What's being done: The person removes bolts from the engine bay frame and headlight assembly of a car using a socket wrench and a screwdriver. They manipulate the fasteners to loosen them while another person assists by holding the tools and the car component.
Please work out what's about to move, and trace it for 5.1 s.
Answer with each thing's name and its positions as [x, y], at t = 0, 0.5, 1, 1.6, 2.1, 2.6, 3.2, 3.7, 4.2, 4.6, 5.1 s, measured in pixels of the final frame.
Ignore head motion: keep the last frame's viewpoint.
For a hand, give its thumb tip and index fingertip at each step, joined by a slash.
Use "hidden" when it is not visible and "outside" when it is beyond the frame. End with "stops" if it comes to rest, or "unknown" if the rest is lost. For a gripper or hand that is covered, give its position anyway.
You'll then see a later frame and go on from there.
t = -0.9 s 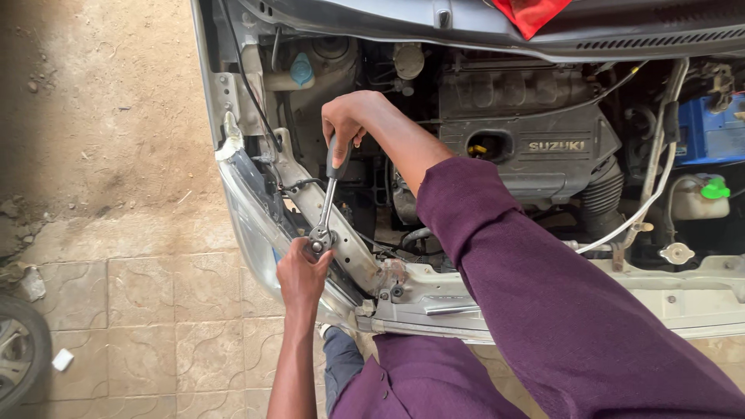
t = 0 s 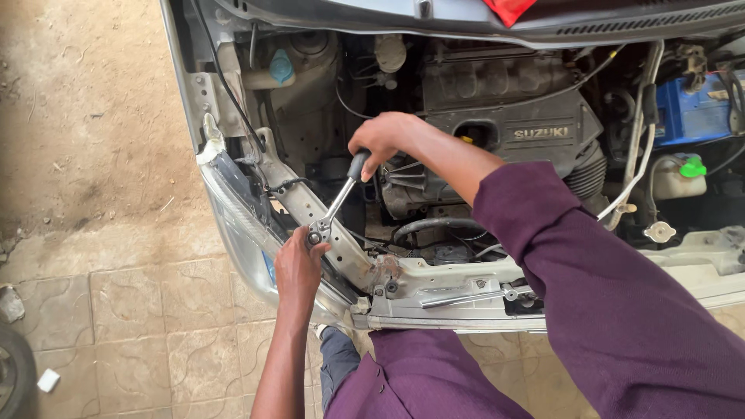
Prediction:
chrome ratchet wrench with black grip: [342, 196] [364, 228] [350, 267] [337, 185] [362, 199] [365, 259] [357, 265] [332, 188] [374, 246] [332, 277] [323, 286]
left hand: [326, 243]/[306, 229] [314, 243]/[316, 209] [319, 248]/[328, 207] [333, 232]/[308, 234] [337, 241]/[314, 231] [318, 239]/[333, 213] [329, 254]/[323, 214] [342, 231]/[318, 236] [321, 230]/[342, 212] [316, 232]/[337, 225] [305, 236]/[338, 227]
right hand: [369, 181]/[363, 159] [388, 240]/[400, 218] [356, 302]/[378, 286] [364, 149]/[351, 144] [401, 188]/[388, 166] [386, 299]/[398, 273] [378, 300]/[382, 271] [352, 162]/[333, 152] [392, 280]/[406, 259] [324, 332]/[351, 306] [309, 326]/[338, 301]

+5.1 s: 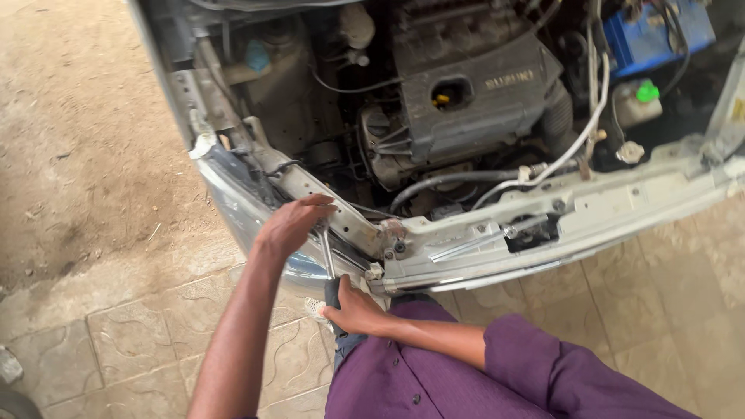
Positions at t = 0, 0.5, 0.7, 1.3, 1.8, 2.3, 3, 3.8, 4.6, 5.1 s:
chrome ratchet wrench with black grip: [329, 268] [327, 269] [331, 268] [353, 234] [315, 172] [359, 184] [445, 217] [445, 224] [448, 232] [445, 234]
left hand: [305, 221]/[335, 207] [316, 240]/[332, 210] [315, 244]/[330, 211] [325, 229]/[312, 199] [335, 203]/[313, 225] [295, 204]/[292, 196] [312, 222]/[311, 222] [313, 222]/[311, 222] [310, 222]/[310, 224] [323, 216]/[318, 213]
right hand: [323, 310]/[346, 283] [330, 317]/[345, 290] [341, 315]/[352, 292] [382, 261]/[385, 239] [297, 132]/[298, 133] [381, 150]/[369, 149] [483, 189]/[473, 183] [480, 196]/[466, 190] [482, 203]/[473, 201] [481, 207]/[470, 203]

